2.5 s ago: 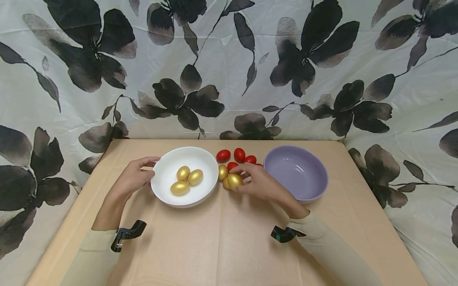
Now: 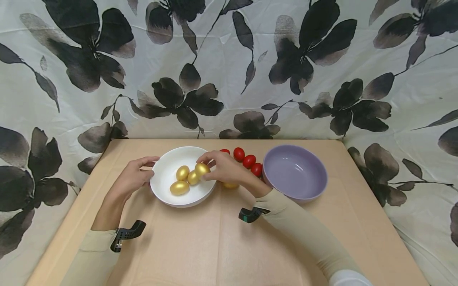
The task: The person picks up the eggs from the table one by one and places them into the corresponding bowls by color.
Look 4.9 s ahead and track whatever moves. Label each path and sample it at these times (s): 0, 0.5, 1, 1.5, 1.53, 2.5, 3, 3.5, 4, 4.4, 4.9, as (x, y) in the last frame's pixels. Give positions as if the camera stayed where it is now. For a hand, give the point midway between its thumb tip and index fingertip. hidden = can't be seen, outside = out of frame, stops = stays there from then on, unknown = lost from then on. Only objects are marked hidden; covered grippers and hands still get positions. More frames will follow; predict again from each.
gold egg: (202, 170) (199, 176) (199, 180) (190, 192) stops
right hand: (198, 172) (194, 178) (194, 180) (202, 170) (203, 169) (223, 172) (227, 177) (226, 180) (225, 182) (226, 186) (227, 189)

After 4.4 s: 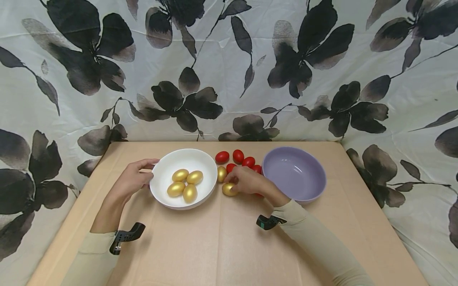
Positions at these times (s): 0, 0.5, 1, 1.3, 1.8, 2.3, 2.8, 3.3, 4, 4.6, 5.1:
gold egg: (230, 189) (230, 191) (230, 192) (229, 186) (224, 173) (211, 172) (202, 181) (197, 189) stops
right hand: (225, 188) (226, 191) (226, 192) (225, 185) (219, 174) (208, 172) (199, 181) (206, 176) (218, 174) (217, 177) (218, 179)

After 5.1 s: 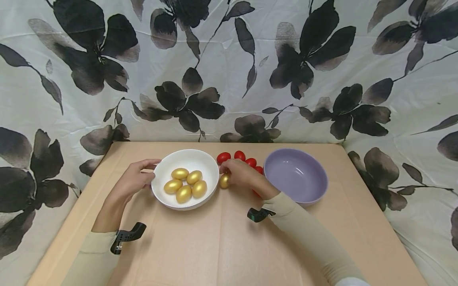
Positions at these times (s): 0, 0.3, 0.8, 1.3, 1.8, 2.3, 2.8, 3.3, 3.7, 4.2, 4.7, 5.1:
gold egg: (224, 180) (226, 185) (228, 191) (228, 191) (229, 193) (230, 188) (227, 186) (213, 198) (206, 193) (203, 187) (199, 193) (199, 193)
right hand: (220, 179) (222, 183) (225, 191) (225, 193) (226, 195) (227, 190) (223, 189) (209, 202) (202, 197) (202, 187) (210, 178) (213, 178)

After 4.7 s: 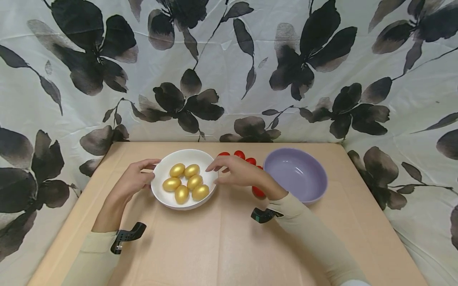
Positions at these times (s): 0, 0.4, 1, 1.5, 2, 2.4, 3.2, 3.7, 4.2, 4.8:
left hand: (154, 169) (154, 169) (155, 166) (157, 154) (182, 156) (211, 164) (245, 188) (251, 188) (257, 189) (260, 192)
right hand: (209, 178) (212, 178) (223, 175) (247, 165) (283, 155) (305, 150) (316, 166) stops

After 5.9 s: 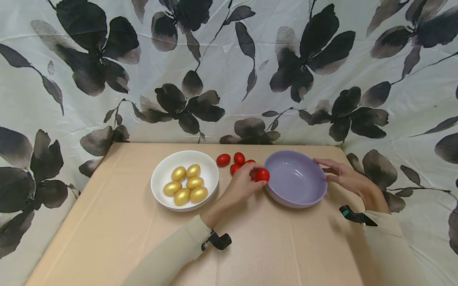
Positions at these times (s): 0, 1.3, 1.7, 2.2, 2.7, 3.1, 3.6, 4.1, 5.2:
red egg: (261, 175) (278, 182) (281, 182) (286, 188) (287, 190) (287, 197) (295, 192) stops
left hand: (264, 176) (281, 184) (285, 183) (291, 190) (292, 193) (290, 195) (278, 178) (260, 163) (241, 168)

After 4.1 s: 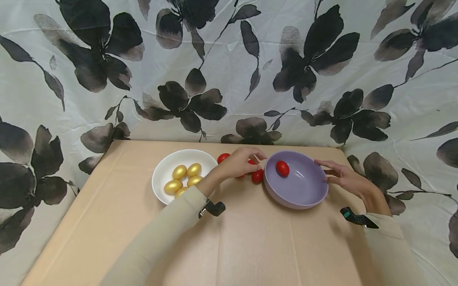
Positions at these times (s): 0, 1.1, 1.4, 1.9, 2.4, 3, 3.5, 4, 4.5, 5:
red egg: hidden (239, 173) (238, 173) (239, 175) (243, 173) (246, 169) (259, 169) (271, 170) (277, 171) (282, 173)
left hand: (262, 163) (242, 168) (240, 170) (238, 175) (241, 177) (246, 170) (260, 170) (272, 172) (278, 172) (284, 173)

